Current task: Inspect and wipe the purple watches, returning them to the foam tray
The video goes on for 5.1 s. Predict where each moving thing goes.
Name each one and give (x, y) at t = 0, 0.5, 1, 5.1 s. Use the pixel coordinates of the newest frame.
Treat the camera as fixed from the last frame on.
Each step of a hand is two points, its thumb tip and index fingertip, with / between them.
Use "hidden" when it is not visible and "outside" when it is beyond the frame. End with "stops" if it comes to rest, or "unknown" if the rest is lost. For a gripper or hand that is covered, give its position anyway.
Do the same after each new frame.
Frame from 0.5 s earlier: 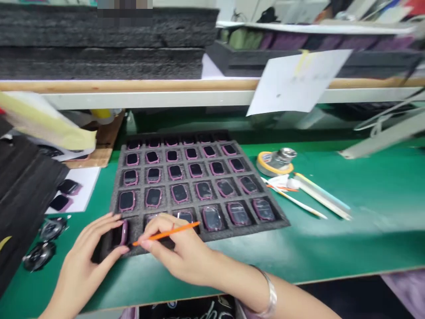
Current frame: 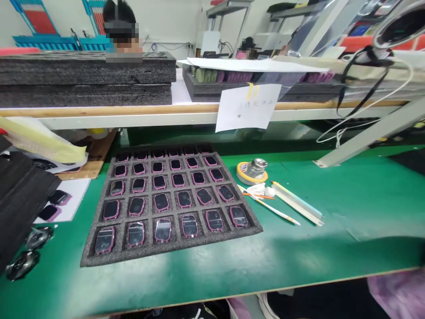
orange stick: (213, 223) (266, 212) stops
gray foam tray of watches: (169, 197) (169, 197) (170, 192) (159, 189)

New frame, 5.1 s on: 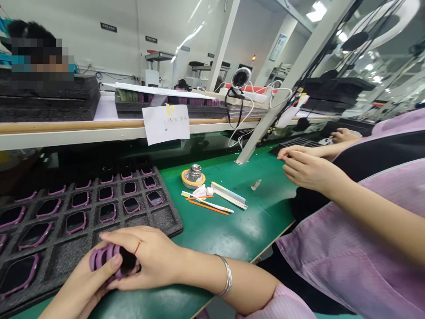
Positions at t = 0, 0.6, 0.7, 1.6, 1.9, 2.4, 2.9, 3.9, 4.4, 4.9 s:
purple watch: (124, 261) (133, 252) (134, 252) (137, 254) (139, 254) (135, 258) (134, 258) (135, 258) (133, 258) (138, 265)
purple watch: (110, 259) (125, 254) (126, 254) (129, 256) (131, 257) (127, 261) (126, 259) (127, 261) (124, 261) (130, 268)
purple watch: (102, 259) (115, 257) (117, 257) (120, 259) (122, 260) (118, 263) (117, 262) (117, 264) (115, 267) (120, 275)
purple watch: (94, 261) (106, 261) (108, 260) (109, 264) (112, 263) (107, 268) (107, 266) (107, 268) (104, 274) (109, 290)
right hand: (105, 284)/(98, 235) (109, 277)/(107, 213) (107, 279)/(108, 214) (107, 292)/(111, 215) (112, 287)/(108, 231) (107, 292)/(102, 233) (123, 236)/(102, 247) (108, 302)/(109, 228) outside/(115, 221) (102, 304)/(115, 219)

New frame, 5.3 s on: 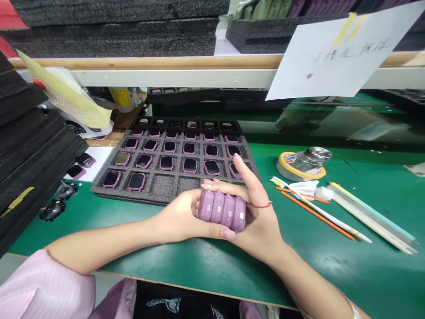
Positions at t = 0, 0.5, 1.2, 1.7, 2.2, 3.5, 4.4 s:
purple watch: (239, 214) (235, 214) (233, 218) (229, 219) (225, 211) (225, 214) (206, 207)
purple watch: (228, 211) (225, 210) (224, 215) (220, 214) (215, 210) (215, 210) (192, 205)
purple watch: (217, 207) (215, 207) (214, 207) (210, 209) (204, 209) (205, 207) (185, 203)
purple watch: (206, 205) (204, 206) (203, 204) (200, 207) (194, 210) (196, 205) (177, 201)
left hand: (243, 242)/(240, 210) (236, 243)/(235, 213) (228, 215)/(223, 213) (230, 224)/(227, 211) (232, 235)/(227, 200) (234, 232)/(226, 198) (193, 194)/(221, 203)
right hand: (203, 220)/(222, 170) (201, 220)/(229, 158) (201, 219)/(224, 164) (199, 222)/(225, 164) (238, 214)/(239, 156) (195, 220)/(211, 171) (203, 227)/(213, 183)

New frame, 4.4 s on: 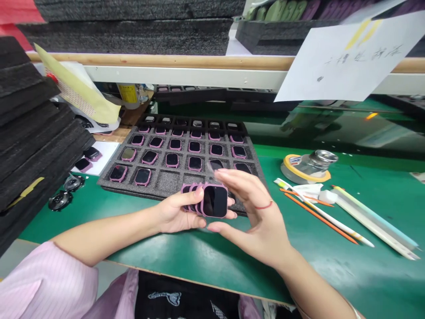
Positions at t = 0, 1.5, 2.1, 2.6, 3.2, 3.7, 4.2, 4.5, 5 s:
purple watch: (214, 201) (211, 198) (210, 197) (213, 198) (248, 192) (233, 193) stops
purple watch: (200, 199) (199, 199) (201, 200) (197, 201) (190, 206) (190, 202) (193, 202) (194, 206) (193, 206)
purple watch: (193, 197) (191, 195) (193, 196) (192, 200) (181, 203) (177, 207) (181, 206) (180, 209) (179, 209)
purple watch: (185, 195) (184, 193) (185, 193) (187, 196) (174, 200) (170, 208) (174, 207) (173, 210) (172, 211)
clear screen film: (214, 168) (235, 191) (216, 197) hidden hidden hidden hidden hidden hidden
clear screen film: hidden hidden hidden hidden hidden hidden hidden (228, 173) (229, 157)
left hand: (202, 189)/(227, 198) (201, 188)/(226, 191) (203, 191)/(222, 188) (202, 182)/(225, 200) (197, 191)/(206, 200) (186, 180)/(202, 202) (191, 180)/(204, 200) (190, 183)/(210, 199) (190, 184)/(208, 199)
right hand: (209, 221)/(222, 178) (248, 200)/(248, 192) (223, 221)/(212, 206) (208, 216)/(217, 184) (255, 201)/(246, 182) (189, 218)/(194, 208) (194, 208)/(197, 210) (239, 180)/(241, 184) (237, 189)/(236, 174)

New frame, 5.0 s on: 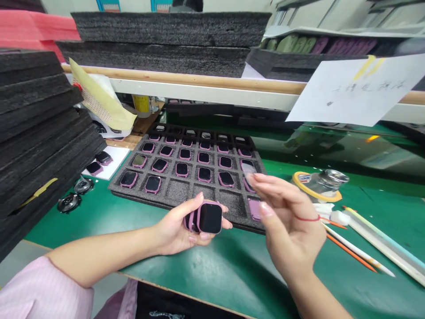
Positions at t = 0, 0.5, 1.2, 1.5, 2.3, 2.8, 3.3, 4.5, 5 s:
purple watch: (211, 217) (209, 218) (210, 216) (208, 215) (208, 215) (212, 220) (215, 216) (229, 203) (229, 203)
purple watch: (196, 220) (193, 219) (193, 216) (194, 216) (191, 215) (195, 211) (201, 213) (210, 218) (210, 217)
purple watch: (189, 221) (188, 221) (188, 219) (187, 218) (187, 219) (189, 213) (190, 212) (195, 223) (193, 222)
clear screen film: (249, 171) (216, 197) (226, 190) (230, 191) (213, 214) hidden hidden hidden hidden
left hand: (208, 194)/(225, 211) (204, 192)/(223, 213) (203, 190)/(223, 210) (204, 190)/(222, 209) (203, 191)/(224, 210) (210, 197)/(217, 217) (211, 198)/(218, 216) (207, 191)/(229, 217) (204, 188)/(228, 215)
right hand: (256, 203)/(257, 188) (219, 240)/(204, 234) (219, 240)/(204, 224) (243, 236)/(223, 215) (247, 250)/(216, 234) (199, 233)/(206, 200) (213, 226)/(217, 196) (252, 203)/(254, 206) (203, 234)/(208, 203)

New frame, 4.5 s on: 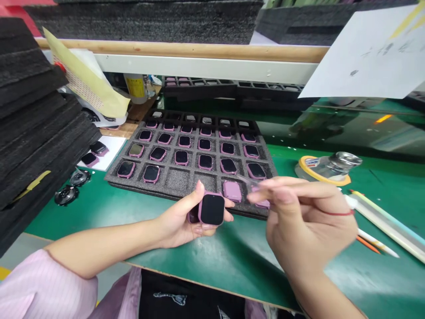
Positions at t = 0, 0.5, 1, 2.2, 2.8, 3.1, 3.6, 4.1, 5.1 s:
purple watch: (212, 209) (212, 208) (211, 208) (208, 206) (209, 212) (213, 209) (205, 184) (210, 183) (210, 183)
purple watch: (195, 214) (193, 212) (192, 212) (191, 210) (194, 207) (193, 211) (206, 254) (208, 209) (211, 209)
clear screen film: (253, 190) (253, 181) (254, 174) (215, 206) hidden hidden hidden hidden hidden
left hand: (207, 179)/(231, 206) (204, 176)/(230, 204) (208, 177)/(231, 204) (203, 178)/(224, 203) (211, 185)/(221, 209) (210, 177)/(226, 213) (235, 221)/(219, 270) (208, 182)/(225, 208) (206, 178)/(234, 203)
right hand: (258, 191)/(261, 194) (204, 225)/(209, 192) (260, 192)/(268, 175) (235, 227)/(222, 217) (202, 223)/(209, 191) (206, 224)/(214, 193) (199, 192)/(203, 170) (215, 197)/(224, 198) (268, 178)/(273, 175)

